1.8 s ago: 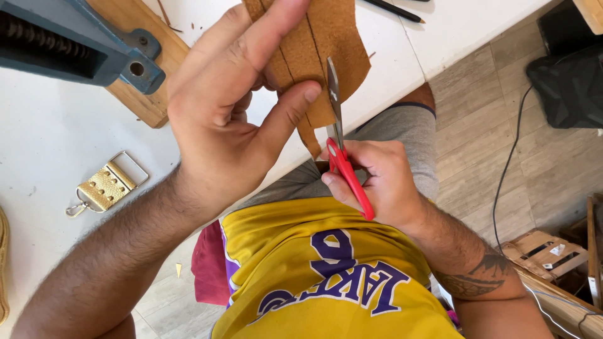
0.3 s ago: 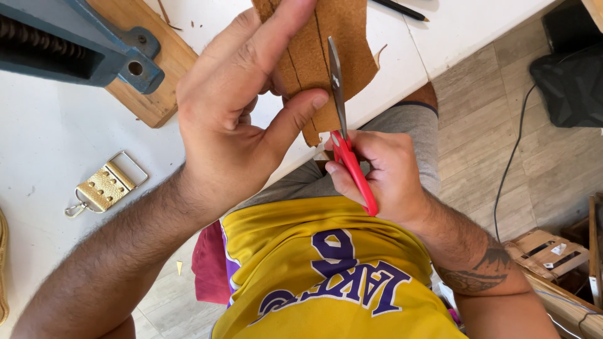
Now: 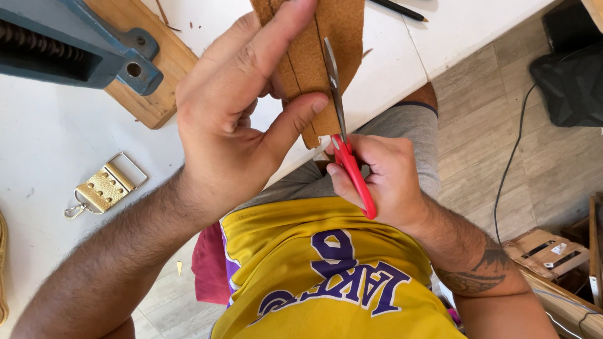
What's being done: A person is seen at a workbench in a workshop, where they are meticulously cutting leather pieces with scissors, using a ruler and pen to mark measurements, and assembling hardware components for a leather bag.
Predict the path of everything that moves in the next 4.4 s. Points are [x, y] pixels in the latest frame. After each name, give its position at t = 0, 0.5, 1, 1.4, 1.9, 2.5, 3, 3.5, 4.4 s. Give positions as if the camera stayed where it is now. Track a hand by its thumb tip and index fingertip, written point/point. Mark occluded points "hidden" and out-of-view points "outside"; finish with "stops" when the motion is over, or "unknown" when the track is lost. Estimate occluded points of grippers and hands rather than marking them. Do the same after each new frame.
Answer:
marked tan leather piece: [313, 64] [316, 69] [316, 70] [315, 72] [314, 71] [306, 67] [314, 83] [315, 83] [307, 91]
left hand: [330, 87]/[306, 8] [312, 72]/[297, 6] [320, 80]/[304, 12] [320, 82]/[304, 14] [316, 81]/[304, 14] [307, 65]/outside [308, 65]/[296, 5] [308, 68]/[298, 8] [302, 63]/outside
right hand: [332, 165]/[329, 153] [327, 178]/[335, 170] [328, 170]/[343, 168] [328, 167]/[340, 164] [329, 165]/[332, 158] [325, 165]/[325, 154] [322, 164]/[335, 160] [324, 158]/[335, 159] [320, 162]/[328, 161]

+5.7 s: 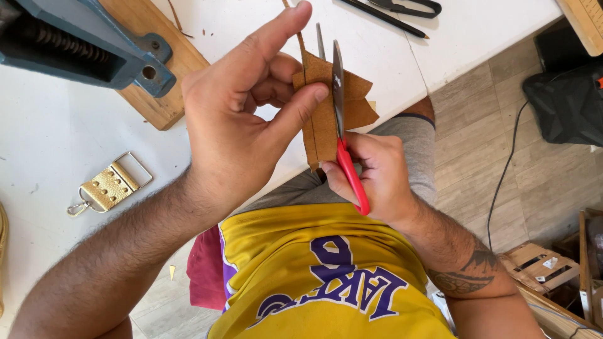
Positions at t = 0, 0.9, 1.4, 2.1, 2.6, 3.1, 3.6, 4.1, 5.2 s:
red-handled scissors: [341, 139] [334, 136] [332, 133] [328, 122] [333, 108] [418, 82] [445, 84] [365, 178] [349, 154]
marked tan leather piece: [322, 111] [317, 114] [314, 114] [307, 111] [300, 107] [326, 143] [345, 113] [315, 112] [307, 119]
left hand: [321, 85]/[299, 12] [314, 79]/[294, 9] [311, 77]/[293, 10] [306, 71]/[283, 0] [302, 59]/outside [332, 137]/[350, 10] [338, 106]/[338, 113] [345, 107]/[340, 115] [337, 111]/[329, 129]
right hand: [325, 164]/[338, 166] [317, 167]/[334, 170] [317, 160]/[330, 161] [313, 154]/[329, 155] [316, 141]/[329, 143] [360, 128]/[371, 74] [383, 125]/[391, 83] [354, 205]/[350, 185] [339, 180]/[338, 165]

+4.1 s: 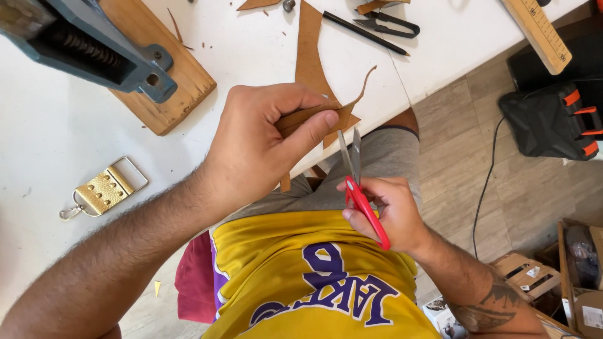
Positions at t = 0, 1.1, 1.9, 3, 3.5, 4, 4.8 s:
red-handled scissors: [353, 184] [338, 160] [334, 147] [333, 148] [331, 149] [330, 149] [391, 103]
marked tan leather piece: [306, 118] [299, 125] [296, 119] [294, 115] [292, 113] [289, 110] [324, 156]
left hand: [333, 113]/[329, 121] [326, 118]/[319, 134] [323, 116]/[319, 130] [317, 109]/[315, 124] [314, 108]/[301, 129] [314, 106]/[304, 124] [345, 195]/[341, 126]
right hand: [343, 209]/[339, 190] [329, 185]/[327, 171] [322, 174]/[322, 165] [319, 178]/[319, 160] [321, 175]/[320, 164] [321, 175]/[321, 166] [353, 149]/[355, 109]

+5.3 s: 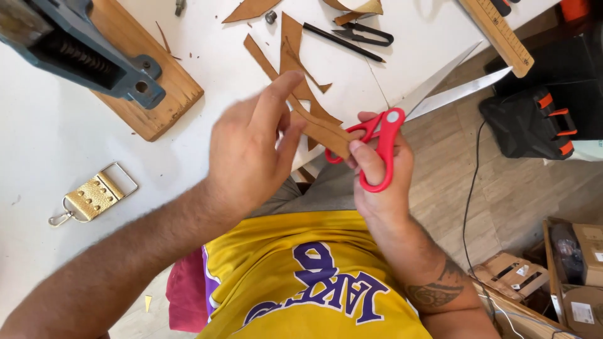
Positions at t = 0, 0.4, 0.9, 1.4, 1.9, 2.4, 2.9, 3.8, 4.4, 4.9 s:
red-handled scissors: [393, 118] [350, 148] [344, 161] [320, 162] [318, 155] [319, 155] [319, 155] [318, 157] stops
marked tan leather piece: [320, 127] [292, 147] [301, 77] [293, 65] [295, 78] stops
left hand: [299, 118]/[299, 79] [302, 168]/[285, 125] [307, 112]/[315, 61] [306, 102]/[297, 40] [310, 103]/[296, 45] stops
right hand: [356, 144]/[361, 120] [313, 173]/[323, 145] [324, 193]/[319, 166] [309, 192]/[305, 168] [309, 182]/[305, 164] [310, 182]/[306, 164] [310, 182]/[307, 164] [309, 181]/[308, 169] stops

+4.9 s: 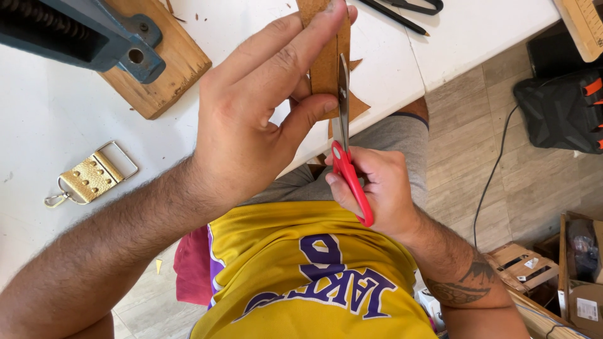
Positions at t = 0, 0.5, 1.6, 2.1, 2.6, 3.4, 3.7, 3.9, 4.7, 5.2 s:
marked tan leather piece: [328, 58] [328, 59] [331, 65] [330, 66] [325, 69] [326, 72] [325, 74] [324, 70] [330, 79] [329, 80]
left hand: [339, 88]/[337, 10] [326, 76]/[328, 4] [334, 83]/[332, 7] [334, 82]/[329, 10] [324, 74]/[322, 3] [329, 78]/[319, 4] [328, 77]/[319, 8] [327, 70]/outside [328, 88]/[326, 14] [327, 89]/[328, 16]
right hand: [329, 175]/[329, 163] [325, 181]/[326, 163] [331, 170]/[331, 158] [329, 171]/[328, 158] [321, 175]/[321, 159] [326, 167]/[324, 158] [327, 168]/[325, 157] [324, 170]/[327, 161] [328, 165]/[339, 170] [329, 164]/[337, 171]

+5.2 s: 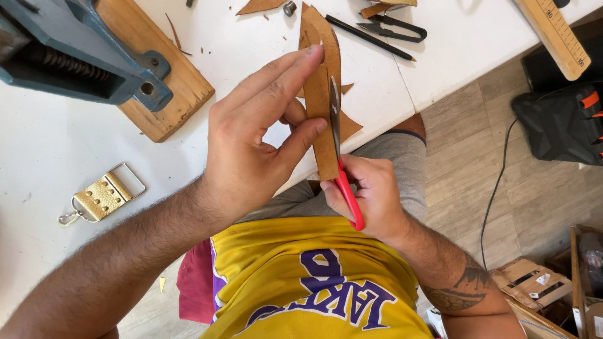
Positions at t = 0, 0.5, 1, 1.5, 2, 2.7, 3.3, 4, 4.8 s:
red-handled scissors: [339, 165] [334, 170] [341, 169] [339, 168] [335, 170] [336, 162] [332, 166] [329, 153] [369, 149]
marked tan leather piece: [319, 108] [316, 125] [326, 141] [325, 142] [322, 146] [322, 152] [320, 158] [314, 153] [300, 109]
left hand: [319, 115]/[315, 55] [318, 103]/[301, 62] [323, 115]/[294, 137] [322, 113]/[295, 137] [317, 114]/[301, 134] [320, 118]/[309, 136] [313, 114]/[292, 143] [311, 114]/[290, 142] [305, 83]/[318, 106]
right hand: [325, 182]/[333, 189] [320, 187]/[325, 188] [322, 192]/[337, 194] [324, 187]/[331, 190] [321, 190]/[326, 191] [326, 189]/[338, 191] [316, 196]/[332, 192] [320, 179]/[328, 178] [350, 183]/[347, 165]

